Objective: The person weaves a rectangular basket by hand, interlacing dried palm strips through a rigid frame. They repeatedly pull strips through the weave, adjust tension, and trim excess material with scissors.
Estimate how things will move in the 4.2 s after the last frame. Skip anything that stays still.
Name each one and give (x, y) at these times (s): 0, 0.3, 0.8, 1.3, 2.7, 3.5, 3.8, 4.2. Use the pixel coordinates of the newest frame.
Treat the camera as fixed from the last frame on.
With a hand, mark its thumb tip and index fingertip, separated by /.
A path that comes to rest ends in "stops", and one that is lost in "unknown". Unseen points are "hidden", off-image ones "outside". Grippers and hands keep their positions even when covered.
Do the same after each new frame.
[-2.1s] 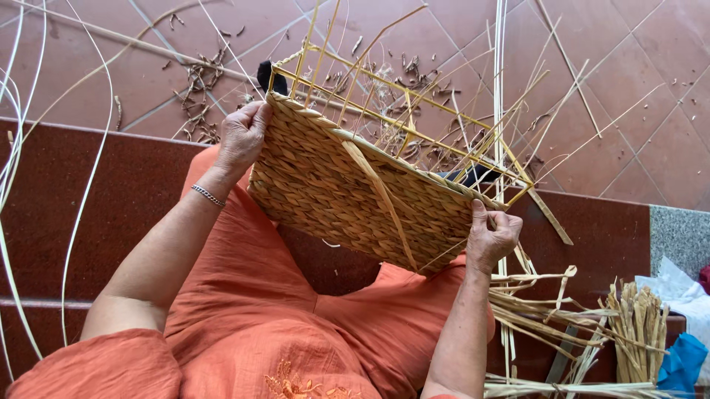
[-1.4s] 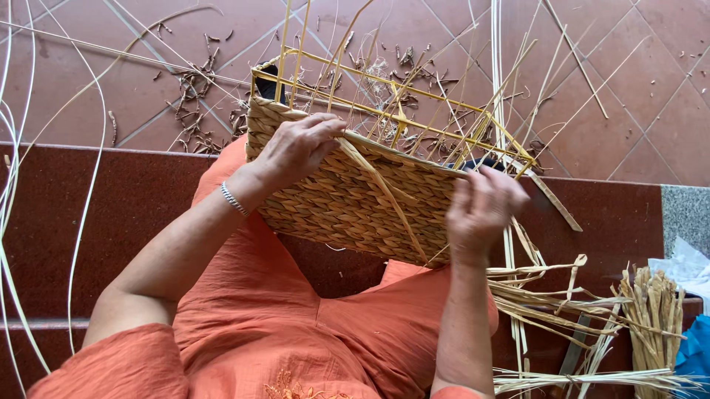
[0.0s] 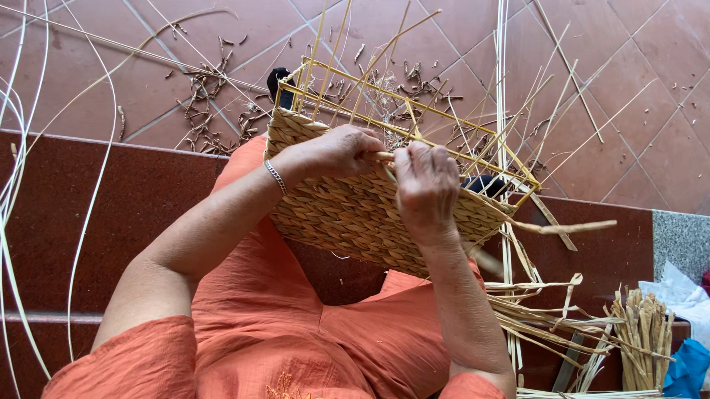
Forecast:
woven rectangular basket on yellow frame: (383, 180) (376, 175) (394, 186) (398, 175) (407, 187) (386, 193) (395, 197) (398, 200)
loosely tied bundle of dried strips: (538, 316) (538, 316) (538, 316) (538, 316) (538, 316) (544, 325) (548, 326) (564, 319)
dried palm strip: (499, 218) (424, 193) (453, 199) (463, 206) (448, 197) (439, 234) (442, 237) (450, 237)
left hand: (375, 171)/(382, 159) (375, 161)/(370, 150) (376, 173)/(389, 161) (396, 141)/(396, 131) (413, 169)/(416, 164) (403, 164)/(404, 159) (406, 170)/(408, 163) (411, 175)/(418, 159)
right hand: (401, 157)/(405, 152) (398, 160)/(401, 171) (396, 158)/(411, 160) (405, 162)/(415, 165) (426, 168)/(442, 173) (528, 289)/(522, 292) (528, 289)/(527, 293) (587, 314)/(581, 312)

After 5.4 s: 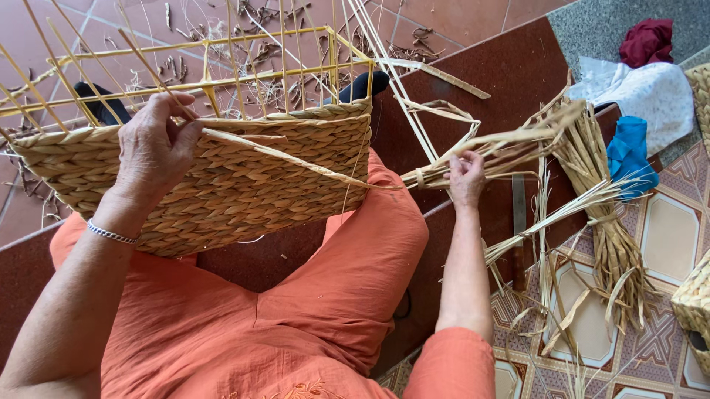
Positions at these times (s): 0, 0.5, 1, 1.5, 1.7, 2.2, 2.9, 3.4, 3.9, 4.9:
woven rectangular basket on yellow frame: (205, 155) (212, 155) (214, 154) (200, 137) (200, 137) (200, 137) (205, 133) (210, 135) (214, 133) (226, 130)
dried palm strip: (297, 162) (298, 162) (300, 161) (251, 143) (251, 143) (251, 143) (238, 122) (248, 124) (239, 126) hidden
dried palm strip: (488, 144) (451, 203) (557, 196) (457, 144) (390, 123) (359, 127) (330, 103) (334, 99) (344, 101) outside
left hand: (198, 124)/(188, 102) (200, 125)/(191, 110) (195, 124)/(178, 97) (271, 179)/(254, 130) (249, 172)/(247, 156) (234, 163)/(234, 148) (199, 133)/(191, 128) (199, 107)/(192, 104) (222, 115)/(219, 96) (218, 98)/(213, 82)
right hand: (450, 153)/(458, 152) (452, 176)/(453, 188) (566, 195)/(569, 199) (529, 155)/(520, 147) (450, 129)/(444, 130) (260, 154)/(257, 142) (217, 112)/(228, 109) (215, 111)/(226, 102) (265, 123)/(260, 116) (241, 88)/(249, 91)

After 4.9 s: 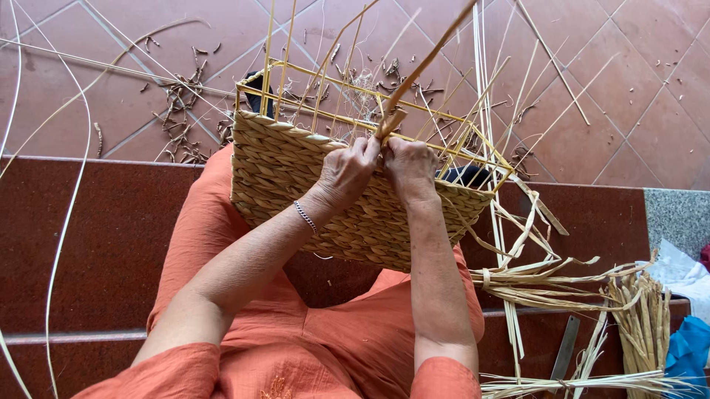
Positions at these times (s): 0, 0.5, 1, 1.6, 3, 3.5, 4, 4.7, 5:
woven rectangular basket on yellow frame: (361, 175) (362, 176) (361, 178) (360, 176) (361, 181) (361, 181) (360, 180) (359, 185) (356, 196)
dried palm strip: (416, 75) (365, 85) (355, 122) (350, 123) (426, 189) (428, 190) (414, 180) (404, 227) (434, 242)
left hand: (367, 149)/(371, 136) (363, 168)/(365, 164) (286, 166)/(298, 149) (250, 123)/(250, 120) (336, 169)/(354, 157) (350, 173)/(373, 158) (357, 165)/(372, 157) (390, 172)/(390, 168) (389, 184)/(393, 177)
right hand: (386, 149)/(390, 153) (383, 153)/(377, 146) (404, 150)/(400, 147) (390, 164)/(392, 159) (456, 210)/(450, 210) (404, 180)/(411, 172) (421, 178)/(431, 182) (417, 243)/(420, 236) (513, 285)/(511, 289)

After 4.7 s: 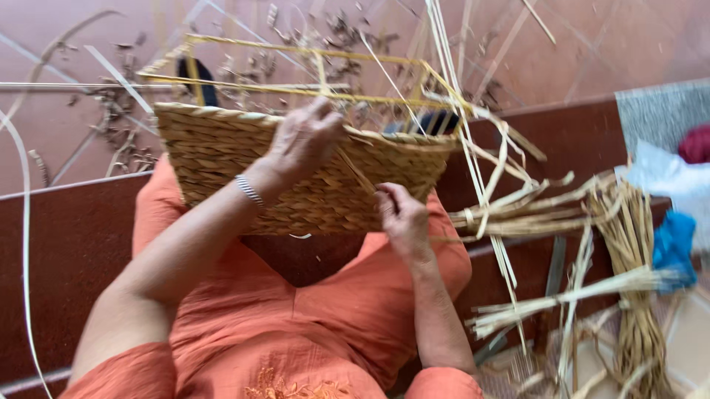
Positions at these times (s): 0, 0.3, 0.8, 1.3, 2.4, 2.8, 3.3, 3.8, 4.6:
woven rectangular basket on yellow frame: (305, 150) (304, 162) (315, 162) (312, 163) (317, 145) (315, 144) stops
dried palm strip: (366, 183) (398, 191) (404, 196) (404, 196) hidden hidden hidden hidden hidden
dried palm strip: hidden (519, 232) (554, 242) (648, 275) (438, 177) (445, 162) (430, 145) (428, 147) (497, 159)
left hand: (337, 128)/(336, 124) (337, 141)/(340, 133) (340, 146)/(344, 137) (338, 146)/(342, 132) (351, 177)/(352, 167) (324, 148)/(341, 126) (319, 149)/(327, 136) (331, 126)/(339, 105) (361, 134)/(355, 121)
right hand: (383, 196)/(386, 188) (494, 215)/(493, 219) (535, 235)/(533, 238) (688, 286)/(687, 285) (385, 176)/(386, 165) (375, 138)/(380, 132) (342, 122)/(351, 122) (361, 145)/(367, 124) (385, 127)/(388, 129)

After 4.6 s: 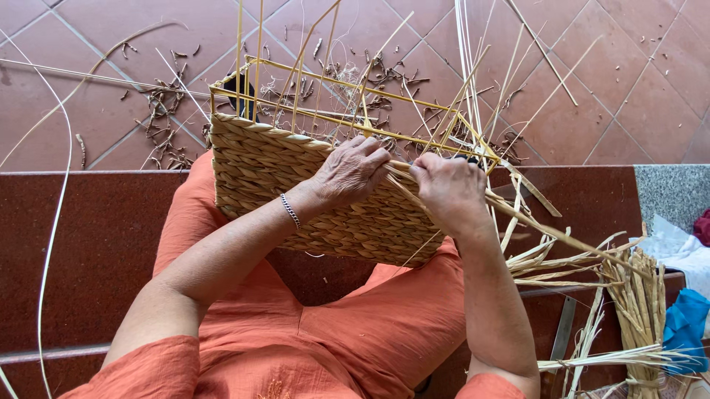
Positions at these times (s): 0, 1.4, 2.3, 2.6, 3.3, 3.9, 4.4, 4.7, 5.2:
dried palm strip: (521, 219) (447, 202) (440, 174) (444, 171) (443, 182) (483, 206) (478, 185) (445, 192) (442, 186)
left hand: (389, 173)/(385, 160) (388, 160)/(394, 154) (390, 174)/(406, 149) (384, 165)/(400, 149) (406, 173)/(404, 165) (384, 188)/(382, 183) (387, 176)/(380, 173) (396, 159)/(389, 159) (395, 150)/(391, 146)
right hand: (414, 170)/(415, 173) (410, 202)/(414, 184) (431, 161)/(433, 157) (431, 156)/(435, 155) (428, 160)/(430, 157) (401, 163)/(407, 168) (400, 160)/(410, 162) (414, 172)/(422, 171) (427, 184)/(441, 183)

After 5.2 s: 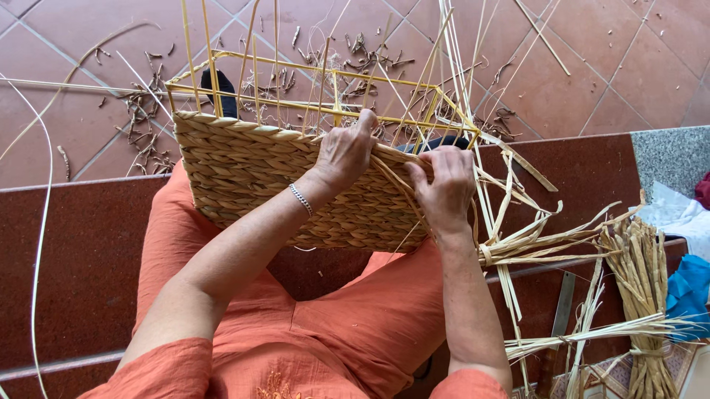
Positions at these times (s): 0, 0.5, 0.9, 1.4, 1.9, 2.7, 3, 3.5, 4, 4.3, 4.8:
woven rectangular basket on yellow frame: (313, 163) (314, 163) (314, 161) (315, 162) (322, 162) (304, 168) (308, 164) (293, 175) (289, 181) stops
loosely tied bundle of dried strips: (536, 246) (536, 246) (536, 246) (536, 246) (536, 246) (536, 246) (536, 246) (536, 246) (536, 246) (553, 269) (549, 260)
dried palm strip: (422, 166) (432, 168) (473, 175) (496, 185) (424, 177) (408, 190) (405, 179) (410, 198) (415, 210) stops
dried palm strip: hidden hidden hidden hidden hidden hidden hidden hidden (525, 247) (525, 243) (595, 245)
left hand: (372, 133)/(367, 130) (385, 147)/(399, 140) (399, 167)/(390, 154) (386, 154)/(384, 151) (363, 139)/(361, 115) (162, 112)/(182, 125) (171, 109)/(170, 107) (340, 174)/(348, 160) (342, 198)/(350, 192) (354, 213)/(361, 207) (359, 220)/(366, 214)
right hand: (404, 165)/(420, 163) (422, 166)/(425, 159) (424, 151)/(427, 149) (398, 150)/(421, 157) (435, 161)/(462, 174) (423, 173)/(443, 193) (419, 165)/(438, 185) (467, 192)/(480, 199) (492, 254)/(510, 271) (494, 241)/(509, 238) (557, 248)/(561, 251)

